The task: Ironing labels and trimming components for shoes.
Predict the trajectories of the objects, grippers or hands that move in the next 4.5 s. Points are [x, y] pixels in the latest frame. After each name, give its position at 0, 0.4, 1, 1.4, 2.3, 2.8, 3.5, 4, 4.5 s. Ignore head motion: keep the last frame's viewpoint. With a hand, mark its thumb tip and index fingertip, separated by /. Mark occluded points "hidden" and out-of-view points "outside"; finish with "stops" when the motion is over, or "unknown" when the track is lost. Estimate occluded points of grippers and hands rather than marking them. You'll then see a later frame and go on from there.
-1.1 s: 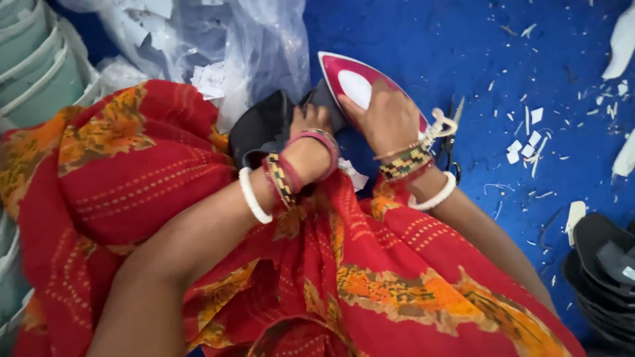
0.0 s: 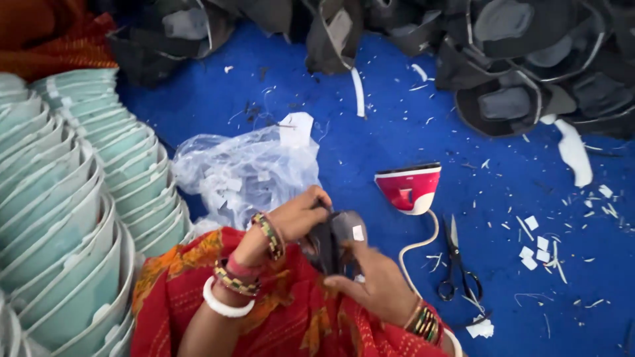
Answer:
black shoe upper with grey tongue: [335, 243] [358, 155] hidden hidden hidden hidden hidden hidden hidden
black shoe upper with grey tongue: [334, 38] [334, 38] [338, 10] [349, 22] [329, 265] [333, 242] [334, 240] [332, 238] [326, 239]
small white label: hidden hidden hidden hidden hidden hidden [389, 294] [363, 229] [358, 203]
left hand: [323, 211]/[327, 201] [271, 156]/[272, 127] [281, 155]/[278, 130] [283, 148]/[276, 126] [350, 211]/[346, 206] [343, 244]/[351, 232] [341, 253]/[354, 232] [343, 256]/[351, 234] [349, 242]/[347, 216]
right hand: [336, 276]/[349, 245] [440, 175]/[430, 173] [350, 12]/outside [331, 90]/[339, 75] [332, 241]/[325, 224] [384, 264]/[386, 263] [395, 294]/[388, 287] [377, 228]/[371, 225] [366, 207]/[365, 204]

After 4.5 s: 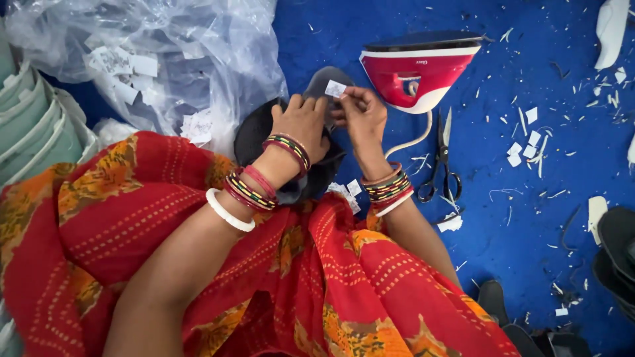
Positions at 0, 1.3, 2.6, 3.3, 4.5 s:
pink and white iron: [419, 71] [419, 71] [368, 60] [365, 83] [439, 41]
black shoe upper with grey tongue: [293, 137] [292, 143] [297, 141] [288, 144] [316, 165]
left hand: [322, 143]/[320, 108] [327, 146]/[329, 96] [332, 147]/[328, 107] [339, 145]/[326, 120] [345, 140]/[334, 121]
right hand: [345, 95]/[345, 91] [344, 105]/[346, 91] [337, 55]/[372, 52] [332, 87]/[363, 79] [355, 152]/[375, 116]

